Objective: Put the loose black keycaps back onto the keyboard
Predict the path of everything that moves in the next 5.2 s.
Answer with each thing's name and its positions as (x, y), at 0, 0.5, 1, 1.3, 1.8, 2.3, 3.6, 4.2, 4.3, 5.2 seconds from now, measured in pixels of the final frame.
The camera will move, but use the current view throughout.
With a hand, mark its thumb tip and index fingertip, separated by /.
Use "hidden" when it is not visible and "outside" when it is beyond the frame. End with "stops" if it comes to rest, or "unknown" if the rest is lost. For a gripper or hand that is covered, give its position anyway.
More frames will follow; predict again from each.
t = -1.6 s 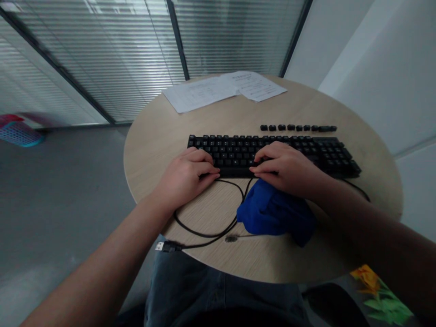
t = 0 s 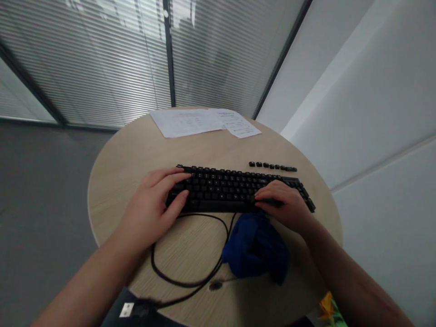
small black keycap: (255, 201) (250, 204) (249, 204) stops
small black keycap: (252, 163) (252, 163) (252, 163) (252, 163) (252, 163) (250, 164) (258, 205) stops
left hand: (186, 192)/(191, 179) (177, 184)/(180, 173) (178, 185)/(182, 175) (181, 187)/(185, 177) (181, 188)/(187, 184) (184, 195)/(189, 191) (181, 191)/(183, 185) (174, 179)/(174, 175) (176, 179)/(175, 174) (174, 185)/(178, 182)
right hand: (257, 205)/(256, 202) (253, 208)/(251, 208) (252, 207)/(252, 210) (251, 208)/(251, 210) (275, 184)/(270, 182) (253, 165)/(251, 164) (260, 209)/(258, 209) (261, 208)/(258, 208) (261, 208)/(258, 209) (269, 166)/(266, 164)

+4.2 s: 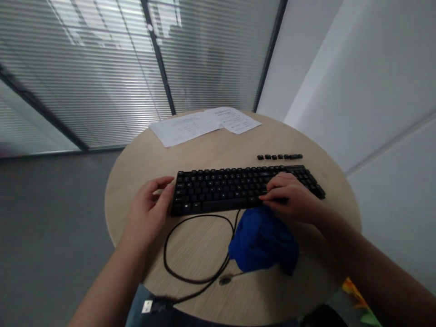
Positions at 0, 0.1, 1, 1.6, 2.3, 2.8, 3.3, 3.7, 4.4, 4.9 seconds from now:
small black keycap: (260, 157) (260, 157) (260, 157) (269, 170) (271, 195) stops
small black keycap: (268, 157) (268, 157) (268, 157) (268, 157) (268, 157) (268, 157) (268, 157) (268, 157) (267, 155) (278, 192)
left hand: (175, 185)/(176, 180) (176, 184)/(177, 179) (176, 190)/(182, 186) (176, 191)/(182, 188) (181, 189)/(183, 186) (186, 194)/(189, 190) (186, 193)/(188, 190) (185, 193)/(187, 190) (182, 191)/(185, 189) (186, 194)/(188, 190)
right hand: (265, 201)/(264, 201) (266, 201)/(263, 202) (272, 157)/(269, 155) (270, 172)/(268, 168) (272, 201)/(272, 201) (270, 199)/(271, 200) (271, 215)/(267, 215) (286, 186)/(279, 185) (270, 156)/(267, 154) (281, 197)/(277, 192)

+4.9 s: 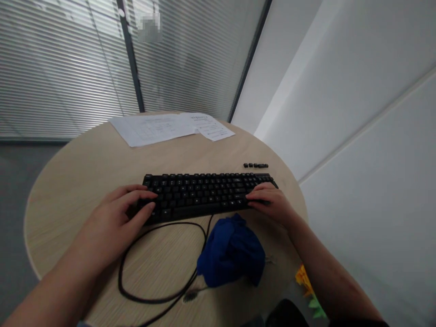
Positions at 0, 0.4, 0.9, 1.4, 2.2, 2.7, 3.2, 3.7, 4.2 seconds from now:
small black keycap: (246, 165) (246, 165) (246, 165) (246, 165) (246, 165) (246, 165) (246, 164) (258, 198) (255, 200)
left hand: (153, 204)/(155, 200) (152, 204)/(154, 200) (152, 203)/(155, 200) (152, 203)/(153, 199) (148, 199)/(149, 194) (140, 202)/(144, 197) (140, 201)/(145, 195) (144, 199)/(148, 194) (145, 199)/(147, 194)
right hand: (250, 204)/(247, 200) (249, 204)/(246, 202) (249, 205)/(246, 202) (249, 205)/(246, 203) (298, 170)/(290, 169) (255, 164)/(251, 162) (249, 167)/(247, 166) (259, 201)/(258, 199) (257, 203)/(255, 202)

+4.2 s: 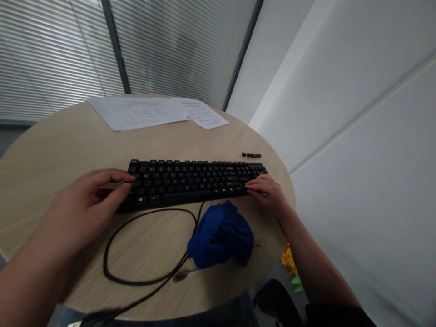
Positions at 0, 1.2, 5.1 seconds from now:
small black keycap: (244, 154) (244, 154) (251, 188)

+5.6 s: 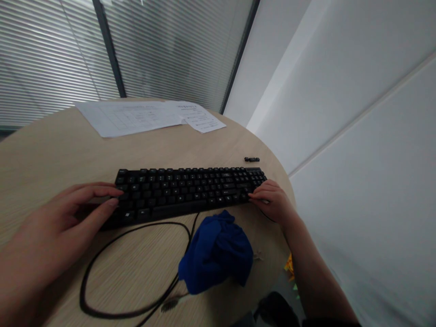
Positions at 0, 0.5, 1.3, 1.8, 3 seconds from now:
small black keycap: (247, 159) (247, 159) (245, 159) (255, 183) (251, 193)
right hand: (250, 198)/(249, 200) (248, 198)/(249, 200) (246, 160)/(245, 158) (257, 185)/(260, 184) (255, 196)/(254, 196)

